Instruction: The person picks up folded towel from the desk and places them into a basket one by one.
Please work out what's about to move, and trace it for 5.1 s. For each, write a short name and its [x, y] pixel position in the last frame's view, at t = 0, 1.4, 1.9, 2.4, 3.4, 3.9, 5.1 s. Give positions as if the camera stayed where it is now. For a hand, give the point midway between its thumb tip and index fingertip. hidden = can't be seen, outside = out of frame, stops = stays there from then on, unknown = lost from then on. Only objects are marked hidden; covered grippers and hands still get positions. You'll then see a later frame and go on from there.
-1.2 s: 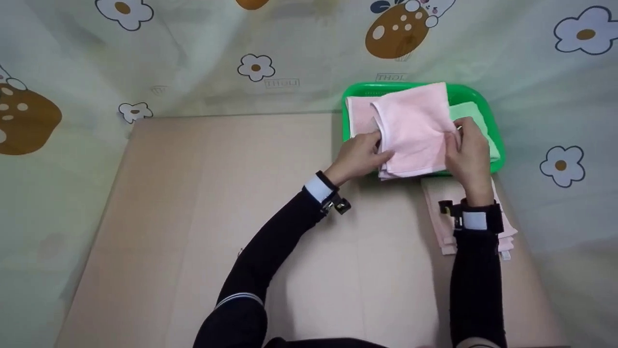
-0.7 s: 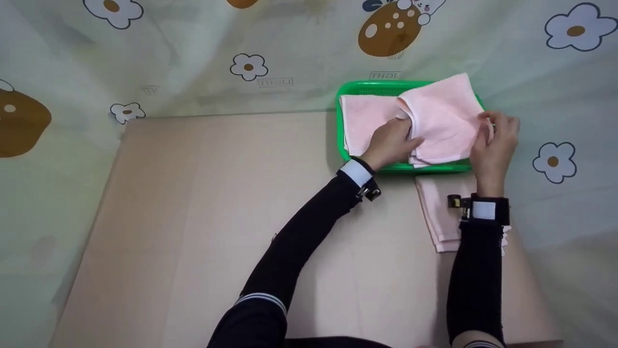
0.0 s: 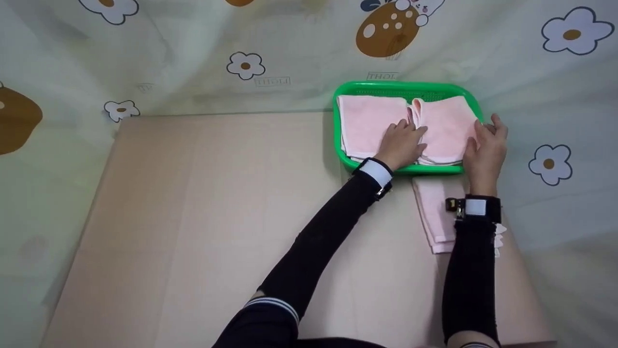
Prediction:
folded pink towel: [441, 215] [441, 215] [441, 215] [441, 215] [386, 216] [356, 219] [406, 153]
left hand: [422, 138] [417, 142] [409, 146] [344, 145] [309, 187] [327, 219] [373, 157]
right hand: [467, 132] [456, 140] [463, 135] [498, 159] [403, 206] [373, 203] [433, 146]

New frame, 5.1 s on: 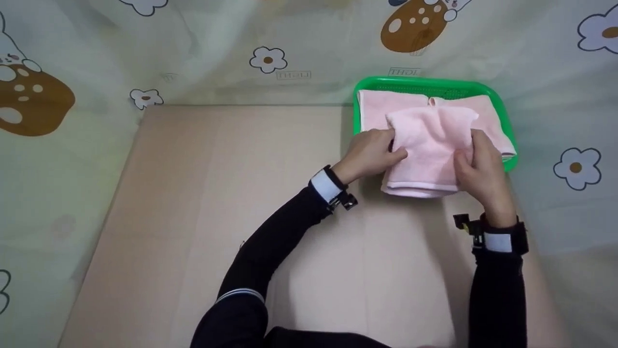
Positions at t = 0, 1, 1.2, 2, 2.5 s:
folded pink towel: [431, 149] [478, 119] [471, 122] [467, 128] [468, 127]
left hand: [393, 154] [439, 124] [436, 125] [447, 149] unknown
right hand: [456, 144] [510, 105] [501, 113] [490, 122] unknown

